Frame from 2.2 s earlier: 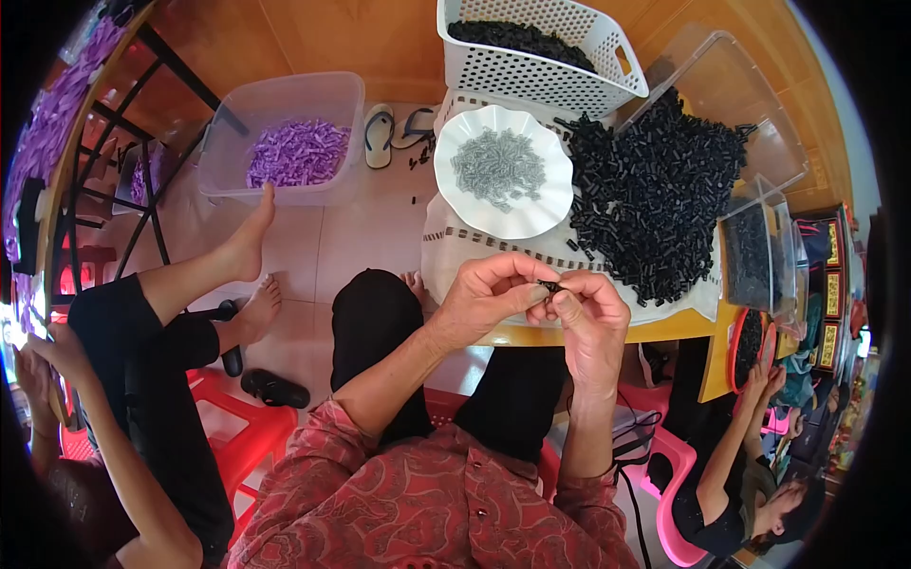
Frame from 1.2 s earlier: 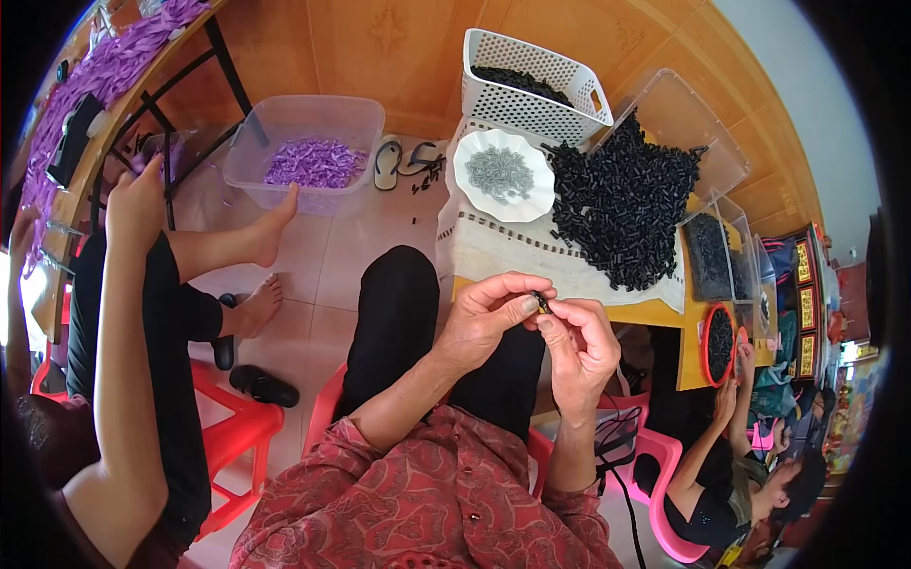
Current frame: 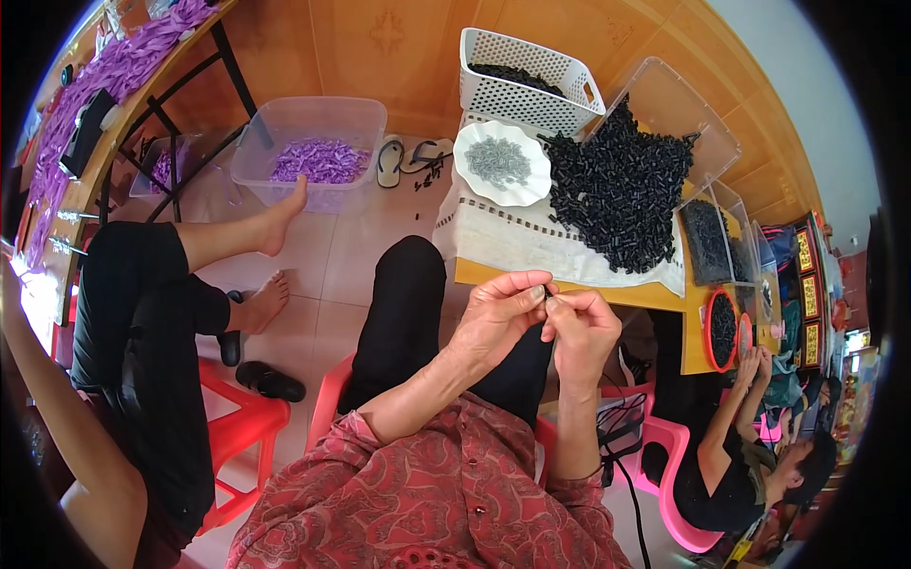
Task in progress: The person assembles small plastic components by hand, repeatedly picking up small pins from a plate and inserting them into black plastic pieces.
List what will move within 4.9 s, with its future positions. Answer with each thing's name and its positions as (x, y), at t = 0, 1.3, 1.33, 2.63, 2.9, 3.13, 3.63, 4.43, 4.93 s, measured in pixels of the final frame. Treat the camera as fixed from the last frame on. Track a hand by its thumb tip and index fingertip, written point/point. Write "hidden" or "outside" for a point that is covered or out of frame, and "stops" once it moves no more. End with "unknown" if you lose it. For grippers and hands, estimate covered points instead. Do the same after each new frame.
black plastic barrel piece: (548, 292) (540, 292) (540, 293) (540, 302) (534, 302) (532, 305) (534, 304) (525, 299) hidden
left hand: (535, 292)/(547, 276) (526, 291)/(539, 271) (526, 291)/(539, 272) (525, 300)/(539, 284) (524, 301)/(540, 272) (523, 302)/(540, 267) (522, 330)/(537, 284) (517, 295)/(532, 277) (492, 244)/(500, 236)
right hand: (555, 301)/(560, 306) (542, 310)/(552, 305) (542, 310)/(552, 305) (537, 312)/(560, 307) (528, 315)/(555, 290) (525, 316)/(548, 290) (528, 317)/(551, 298) (523, 311)/(541, 291) (518, 309)/(524, 296)

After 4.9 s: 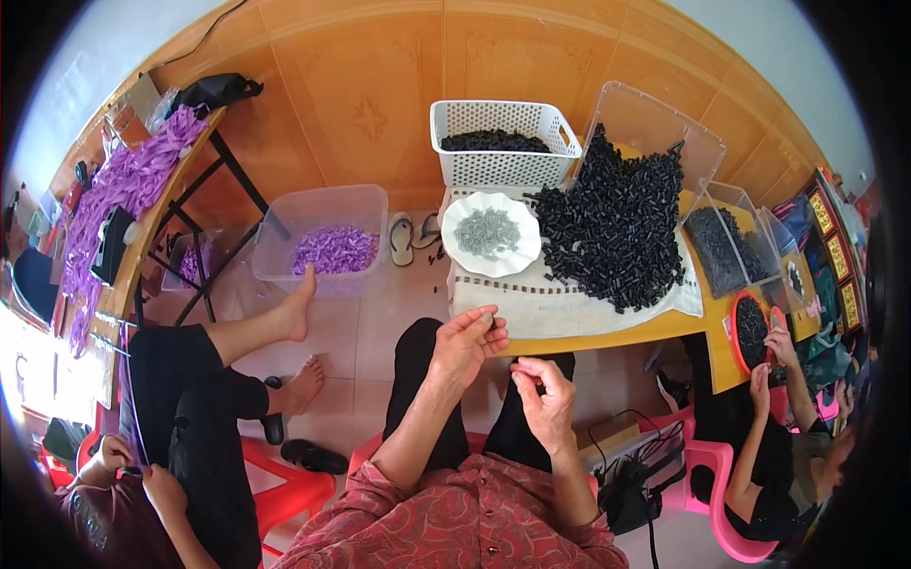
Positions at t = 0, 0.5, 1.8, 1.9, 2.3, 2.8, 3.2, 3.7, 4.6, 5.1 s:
black plastic barrel piece: hidden hidden (547, 280) (547, 280) (543, 286) (537, 293) (508, 305) stops
small black plastic plunger: hidden hidden (563, 287) (561, 290) (560, 292) (553, 300) (536, 308) stops
left hand: (487, 318)/(496, 308) (489, 128)/(492, 127) (503, 317)/(507, 312) (512, 317)/(516, 313) (544, 298)/(543, 286) (536, 300)/(533, 294) (509, 311)/(510, 302) (506, 312)/(508, 303) (503, 308)/(506, 300) (501, 318)/(505, 300)
right hand: (521, 374)/(524, 362) (516, 377)/(518, 369) (566, 296)/(569, 293) (564, 300)/(567, 296) (565, 302)/(566, 296) (560, 309)/(561, 303) (542, 292)/(543, 284) (531, 251)/(522, 241) (537, 264)/(533, 263) (527, 311)/(528, 305)

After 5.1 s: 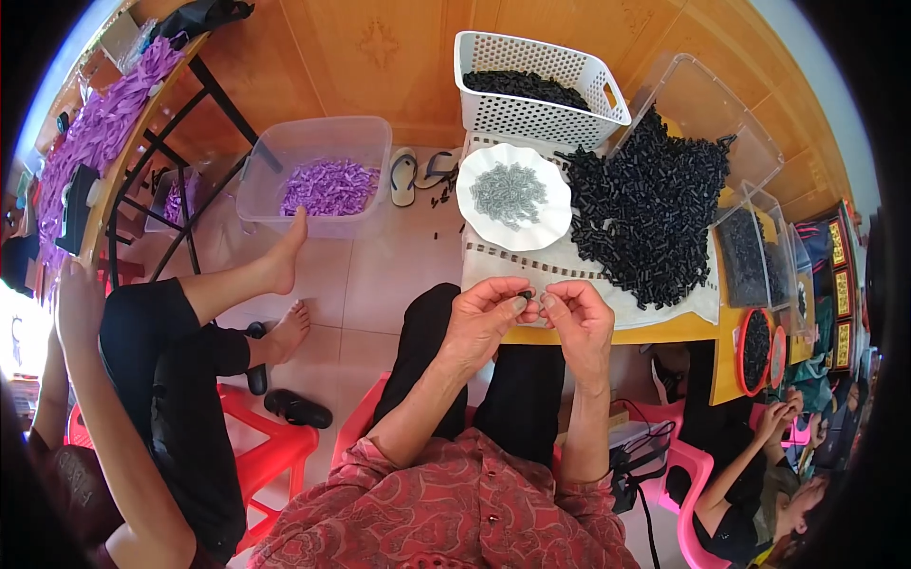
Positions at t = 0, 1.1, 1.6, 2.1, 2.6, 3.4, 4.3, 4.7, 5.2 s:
black plastic barrel piece: (525, 294) (533, 322) (521, 320) (520, 323) (524, 327) (519, 334) (510, 312) (515, 317) (520, 323)
small black plastic plunger: (557, 292) (557, 292) (557, 292) (557, 292) (557, 292) (557, 292) (561, 289) (560, 289) (539, 324)
small metal spring pin: (541, 297) hidden (539, 327) (536, 332) (531, 332) hidden hidden hidden hidden
left hand: (517, 301)/(523, 280) (531, 332)/(533, 306) (518, 329)/(524, 304) (513, 333)/(520, 312) (516, 334)/(525, 319) (509, 336)/(523, 321) (499, 320)/(506, 302) (502, 322)/(511, 305) (504, 327)/(515, 310)
right hand: (549, 299)/(550, 292) (550, 329)/(551, 321) (548, 334)/(551, 325) (545, 334)/(548, 331) (539, 334)/(544, 333) (549, 324)/(546, 324) (559, 294)/(568, 291) (561, 294)/(566, 290) (542, 336)/(547, 321)

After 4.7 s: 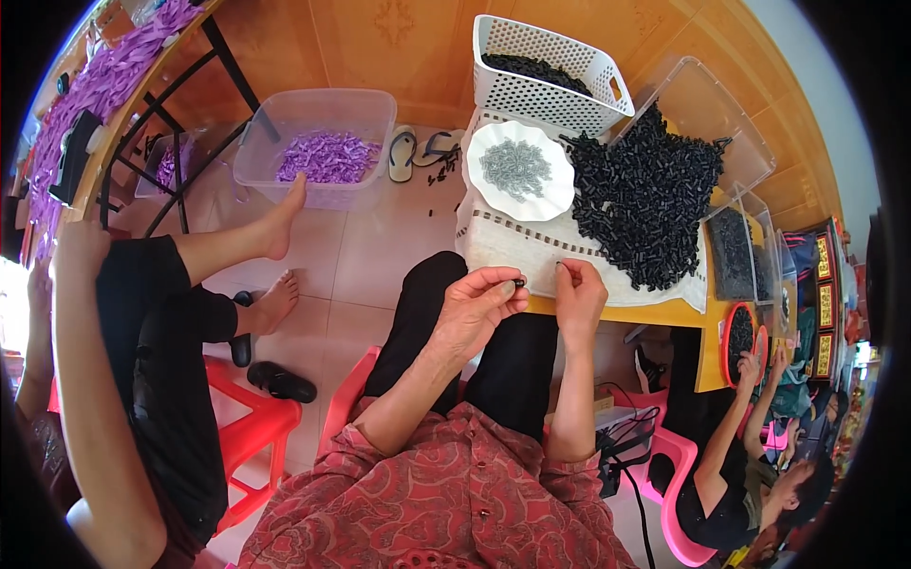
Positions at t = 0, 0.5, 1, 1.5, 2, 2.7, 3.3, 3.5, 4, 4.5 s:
small black plastic plunger: (558, 263) (543, 289) (537, 293) hidden hidden hidden hidden hidden hidden hidden
right hand: (559, 267)/(564, 264) (546, 300)/(550, 286) (542, 302)/(543, 294) (538, 302)/(540, 297) (532, 304)/(536, 303) (532, 309)/(533, 302) (529, 310)/(529, 298) (529, 308)/(529, 300) (528, 308)/(531, 304) (519, 310)/(527, 297)

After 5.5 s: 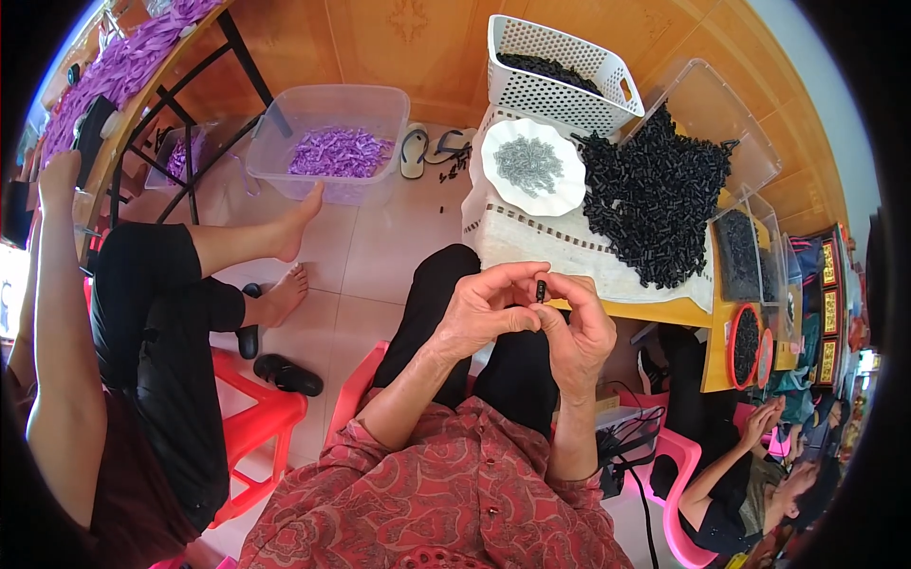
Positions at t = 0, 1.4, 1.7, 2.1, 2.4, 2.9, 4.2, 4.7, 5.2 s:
left hand: (538, 323)/(544, 269) (518, 212)/(523, 201) (545, 137)/(541, 128) (554, 54)/(549, 52) (532, 82)/(530, 81) (517, 213)/(516, 206) (523, 225)/(538, 216) (547, 218)/(540, 195) (545, 227)/(543, 204)
right hand: (533, 306)/(553, 279) (545, 283)/(556, 260) (548, 282)/(555, 266) (544, 285)/(548, 273) stops

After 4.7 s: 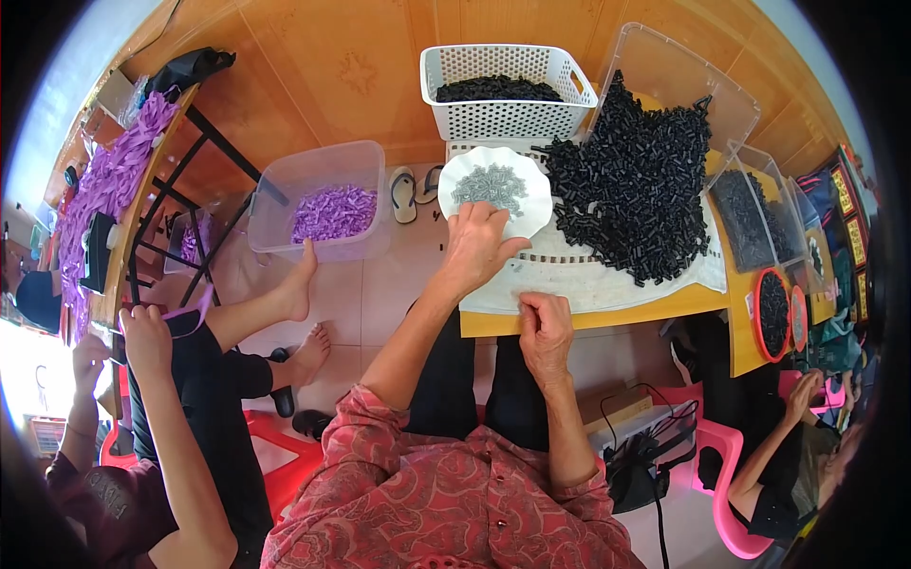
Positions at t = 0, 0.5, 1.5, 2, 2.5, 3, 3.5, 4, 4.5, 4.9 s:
left hand: (519, 243)/(507, 221) (522, 251)/(515, 229) (497, 270)/(510, 255) (496, 277)/(507, 258) (489, 286)/(505, 265) (489, 283)/(499, 266) (529, 271)/(524, 254) (530, 273)/(529, 262) (524, 279)/(528, 272) (534, 270)/(531, 260)

